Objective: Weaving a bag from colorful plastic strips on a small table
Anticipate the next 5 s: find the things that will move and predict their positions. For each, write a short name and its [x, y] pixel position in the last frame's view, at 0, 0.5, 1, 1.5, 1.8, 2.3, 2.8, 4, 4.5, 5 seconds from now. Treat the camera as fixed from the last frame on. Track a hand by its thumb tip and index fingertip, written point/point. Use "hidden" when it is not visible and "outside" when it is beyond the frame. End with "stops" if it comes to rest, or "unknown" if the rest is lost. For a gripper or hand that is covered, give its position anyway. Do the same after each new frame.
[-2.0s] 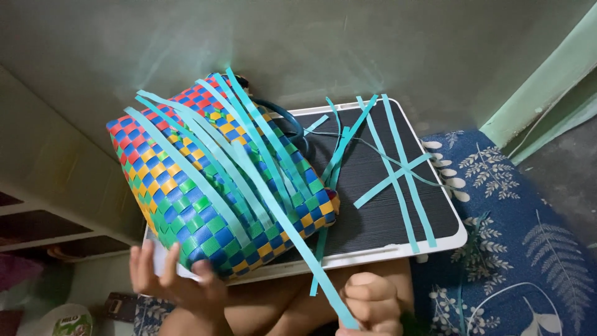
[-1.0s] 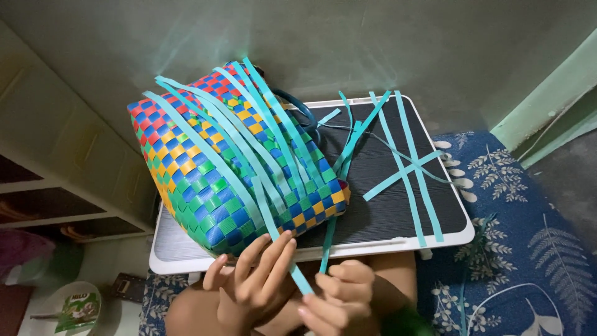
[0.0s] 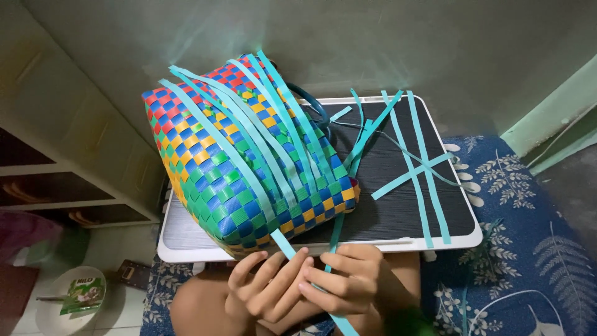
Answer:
light blue plastic strip: [331, 311] [326, 322] [302, 310] [295, 301] [293, 296] [290, 294] [295, 290] [282, 271] [282, 265] [284, 264]
left hand: [310, 289]/[309, 261] [270, 254]/[277, 241] [228, 241]/[220, 213] [223, 244]/[227, 207] stops
right hand: [306, 294]/[304, 284] [298, 288]/[290, 287] [281, 279]/[268, 266] [266, 257]/[264, 254] [256, 245]/[258, 242] [259, 247]/[257, 239] [259, 250]/[262, 246] [259, 260]/[264, 240] [257, 243]/[259, 232] [277, 258]/[266, 243]

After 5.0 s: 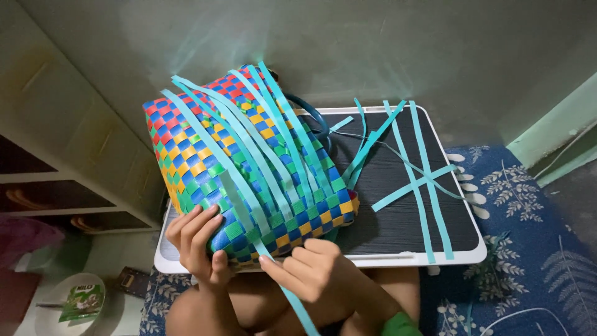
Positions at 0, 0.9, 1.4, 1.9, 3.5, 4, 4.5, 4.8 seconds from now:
light blue plastic strip: [278, 278] [275, 261] [270, 256] [266, 251] [430, 288] [403, 235] [424, 313] [409, 335]
left hand: [217, 255]/[221, 219] [218, 255]/[221, 219] [219, 256]/[224, 219] [219, 256]/[222, 220] [223, 257]/[227, 220] [238, 251]/[229, 229] [298, 273]/[299, 274] [297, 263]/[295, 260]
right hand: [271, 272]/[261, 257] [275, 255]/[260, 242] [264, 251]/[258, 241] [266, 258]/[261, 246] [489, 299]/[466, 300] [416, 232]/[402, 232] [432, 313]/[421, 309] outside

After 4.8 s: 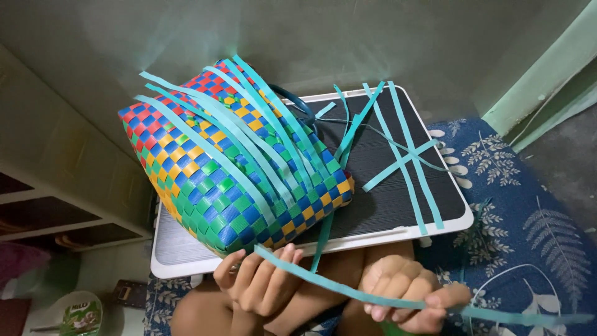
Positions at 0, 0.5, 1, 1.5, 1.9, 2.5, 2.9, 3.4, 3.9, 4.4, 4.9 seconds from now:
light blue plastic strip: [415, 305] [399, 309] [401, 306] [336, 302] [327, 297] [391, 259] [361, 280] [345, 273] [424, 135] [402, 112] [366, 149]
left hand: [298, 251]/[296, 249] [279, 257]/[286, 245] [297, 266]/[290, 240] [270, 258]/[279, 238] [266, 256]/[275, 237] [312, 273]/[316, 256] [304, 268]/[309, 253] [289, 257]/[286, 246] [261, 250]/[268, 240] [266, 236]/[271, 230] [265, 239]/[269, 230]
right hand: [441, 312]/[428, 304] [425, 317]/[412, 311] [428, 316]/[413, 310] [322, 311]/[334, 300] [327, 312]/[341, 300] [422, 282]/[366, 275] [391, 322]/[378, 309] [310, 266]/[306, 256] [405, 154]/[400, 178] [372, 158]/[385, 183] [409, 192]/[434, 183]

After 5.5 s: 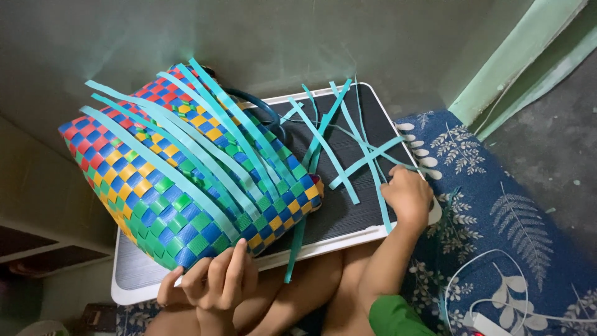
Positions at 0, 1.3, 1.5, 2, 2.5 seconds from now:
light blue plastic strip: [371, 154] [339, 105] [341, 148] [234, 230] [261, 319]
left hand: [238, 253]/[244, 246] [242, 256]/[245, 248] [242, 255]/[245, 248] [248, 275]/[237, 270] [208, 289]/[172, 320]
right hand: [387, 184]/[392, 173] [410, 197]/[407, 198] [388, 191]/[382, 194] [374, 236]/[362, 242] [325, 276]/[323, 279]

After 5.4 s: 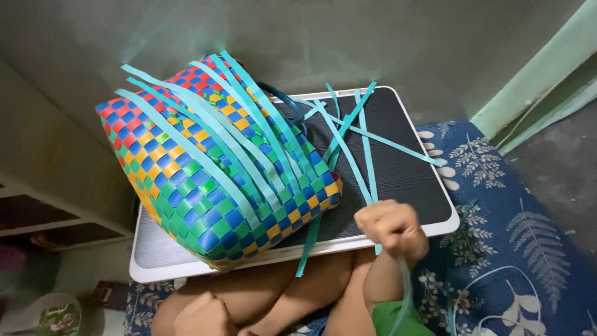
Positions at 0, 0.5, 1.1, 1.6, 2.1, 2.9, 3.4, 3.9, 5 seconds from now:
light blue plastic strip: [407, 299] [377, 320] [329, 331] [371, 327] [379, 330] [329, 302] [305, 311] [298, 310] [283, 307]
left hand: [247, 310]/[221, 330] [274, 273]/[258, 304] [314, 291]/[285, 312] [302, 295]/[289, 299] [276, 292]/[279, 276] [209, 262]/[209, 213] [204, 251]/[211, 215] [209, 252]/[215, 217] [209, 249]/[216, 218]
right hand: [381, 241]/[393, 246] [470, 265]/[485, 284] [394, 327]/outside [400, 329]/outside [345, 330]/[328, 313] [288, 258]/[286, 251] [263, 269]/[257, 259] [263, 277]/[258, 260] [251, 282]/[249, 254]

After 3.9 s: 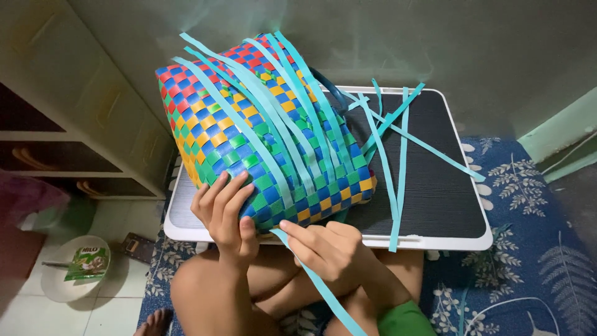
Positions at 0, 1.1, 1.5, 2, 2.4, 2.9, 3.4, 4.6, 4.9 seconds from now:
light blue plastic strip: [325, 292] [310, 287] [301, 282] [326, 281] [329, 279] [342, 275] [322, 279] [326, 280] [316, 274]
right hand: [295, 254]/[291, 236] [283, 256]/[282, 229] [283, 236]/[284, 227] [298, 244]/[294, 230] [299, 243]/[294, 230] [303, 224]/[298, 220] [291, 233]/[299, 235] [297, 221]/[296, 227] [297, 224]/[289, 221]

